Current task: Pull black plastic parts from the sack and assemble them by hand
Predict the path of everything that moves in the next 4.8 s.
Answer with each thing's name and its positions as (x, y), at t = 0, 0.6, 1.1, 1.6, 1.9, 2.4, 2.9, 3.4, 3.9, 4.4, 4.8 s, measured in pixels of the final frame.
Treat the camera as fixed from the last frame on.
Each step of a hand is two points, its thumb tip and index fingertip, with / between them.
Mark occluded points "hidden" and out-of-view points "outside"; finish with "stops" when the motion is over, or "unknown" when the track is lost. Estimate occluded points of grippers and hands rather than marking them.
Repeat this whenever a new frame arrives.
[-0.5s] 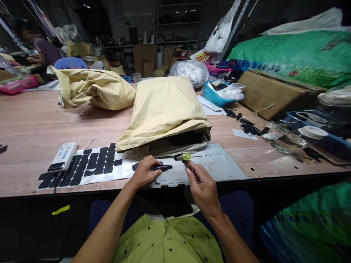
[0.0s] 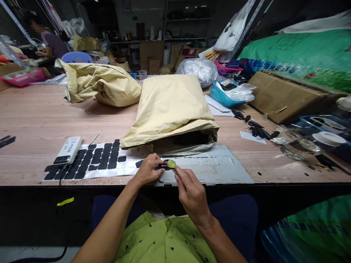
small hammer with yellow-green head: (177, 174) (181, 172) (196, 160) (197, 160) (198, 160) (196, 160) stops
left hand: (163, 169)/(167, 166) (163, 168)/(168, 165) (169, 175)/(171, 171) (161, 203)/(163, 194) (189, 204)/(188, 203) (184, 147)/(184, 144) (173, 164)/(171, 159) (167, 169)/(166, 163) stops
right hand: (178, 178)/(172, 164) (183, 175)/(177, 163) (200, 161)/(196, 154) stops

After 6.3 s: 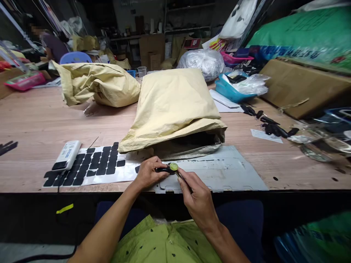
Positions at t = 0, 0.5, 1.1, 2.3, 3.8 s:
small hammer with yellow-green head: (179, 176) (182, 177) (203, 159) stops
left hand: (169, 173)/(170, 168) (169, 174)/(170, 168) (168, 175)/(169, 169) (177, 134)/(175, 130) (79, 148)/(60, 144)
right hand: (181, 181)/(175, 167) (183, 182)/(177, 169) (207, 160)/(203, 152) stops

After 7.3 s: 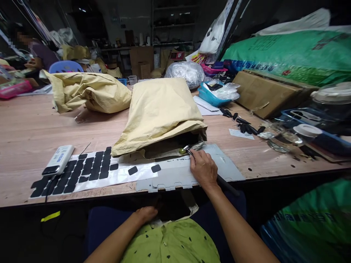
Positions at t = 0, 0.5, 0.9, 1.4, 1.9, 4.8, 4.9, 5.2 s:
left hand: (163, 206)/(164, 198) (172, 156)/(172, 160) unknown

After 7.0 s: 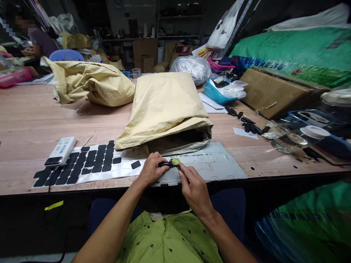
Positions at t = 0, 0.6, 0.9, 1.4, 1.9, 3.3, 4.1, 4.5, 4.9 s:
small hammer with yellow-green head: (181, 171) (194, 153) (195, 153) (194, 153) (195, 153) (177, 170) (191, 155) stops
black plastic part: (167, 164) (170, 164) (183, 213) hidden hidden hidden hidden hidden hidden
black plastic part: hidden hidden hidden hidden hidden (165, 163) (168, 163) (176, 211) hidden
left hand: (168, 166)/(169, 163) (169, 167)/(169, 164) (177, 215)/(180, 211) (178, 225)/(180, 221) (168, 142)/(173, 135) (169, 164)/(171, 164) (171, 164)/(171, 161) (176, 215)/(178, 209) (162, 204)/(163, 196)
right hand: (182, 172)/(176, 161) (197, 155)/(193, 147) (197, 155)/(194, 147) (197, 155)/(194, 148) (196, 155)/(195, 148) (180, 172)/(174, 160) (195, 156)/(190, 148) (193, 156)/(189, 150) (192, 157)/(189, 150)

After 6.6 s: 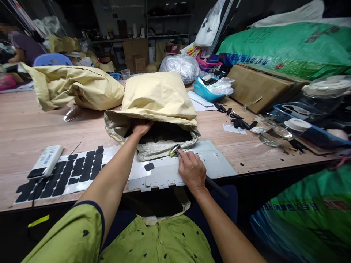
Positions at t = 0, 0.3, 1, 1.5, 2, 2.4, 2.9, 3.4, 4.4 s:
small hammer with yellow-green head: (179, 156) (179, 156) (179, 156) (180, 158) (167, 176) (170, 173) (180, 159) stops
black plastic part: hidden hidden (155, 142) (159, 169) (156, 168) (159, 168) (159, 169) (171, 205) hidden
left hand: (155, 121)/(149, 115) (160, 135)/(159, 133) (155, 144)/(157, 140) (160, 172)/(160, 166) (159, 171)/(160, 168) (159, 171)/(160, 167) (159, 172)/(159, 167) (170, 208)/(174, 200) (152, 157)/(153, 157)
right hand: (182, 158)/(179, 150) (182, 157)/(179, 150) (182, 157)/(179, 150) (182, 158)/(178, 151) (167, 178)/(161, 167) (170, 175)/(165, 163) (181, 160)/(177, 151) stops

